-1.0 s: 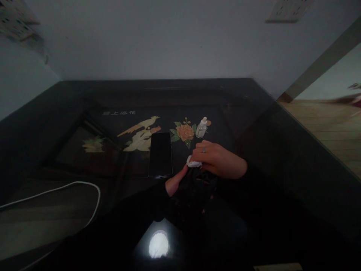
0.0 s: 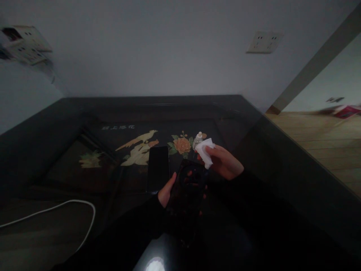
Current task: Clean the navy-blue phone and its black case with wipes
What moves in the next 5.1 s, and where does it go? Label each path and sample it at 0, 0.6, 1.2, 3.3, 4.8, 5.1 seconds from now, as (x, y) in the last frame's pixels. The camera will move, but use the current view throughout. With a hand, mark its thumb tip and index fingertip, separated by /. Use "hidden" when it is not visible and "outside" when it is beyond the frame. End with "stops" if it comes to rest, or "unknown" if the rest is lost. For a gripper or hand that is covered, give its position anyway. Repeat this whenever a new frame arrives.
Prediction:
black phone case: (187, 191) (187, 191) (187, 190) (181, 190) stops
white wipe: (205, 151) (206, 152) (203, 150) (185, 171) (187, 173) (192, 163)
left hand: (176, 171)/(197, 174) (176, 171)/(196, 171) (177, 171)/(198, 173) (174, 167)/(183, 163) (172, 165)/(182, 162) (168, 166)/(186, 164)
right hand: (204, 148)/(200, 149) (201, 154)/(201, 150) (203, 149)/(205, 148) (195, 188)/(181, 175) (195, 192)/(182, 178) (203, 177)/(188, 162)

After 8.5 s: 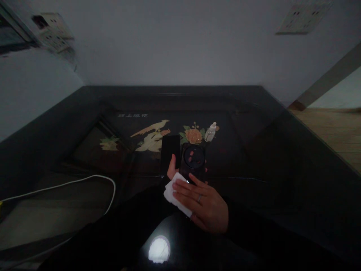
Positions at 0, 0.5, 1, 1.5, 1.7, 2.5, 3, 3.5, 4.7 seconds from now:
black phone case: hidden (190, 172) (189, 172) (192, 173) (193, 173) (195, 170) (193, 172) (192, 172) (203, 155)
white wipe: (177, 193) (208, 203) (204, 177) (188, 180) (199, 183) (182, 178) (185, 205) (201, 180) (231, 150)
right hand: (189, 208)/(174, 193) (224, 223)/(205, 207) (215, 191)/(202, 178) (200, 193)/(187, 183) (214, 197)/(199, 187) (194, 188)/(180, 178) (199, 220)/(185, 209) (214, 194)/(199, 183) (235, 156)/(228, 151)

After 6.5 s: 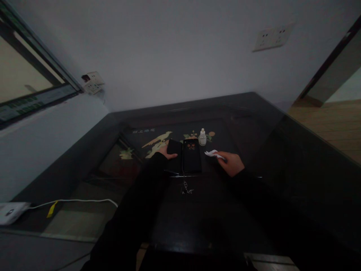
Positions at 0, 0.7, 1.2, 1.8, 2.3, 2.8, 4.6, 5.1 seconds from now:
navy-blue phone: hidden (177, 165) (184, 169) (187, 169) (186, 174) (188, 174) hidden hidden
white wipe: (213, 154) (217, 149) (187, 155) (176, 187) (185, 155) (181, 166) (177, 170) (177, 171)
right hand: (218, 158)/(212, 154) (218, 151)/(218, 149) (194, 168)/(184, 159) (189, 188)/(180, 182) (192, 174)/(182, 169) (191, 177)/(182, 170) (187, 182)/(179, 175) (187, 180)/(179, 173)

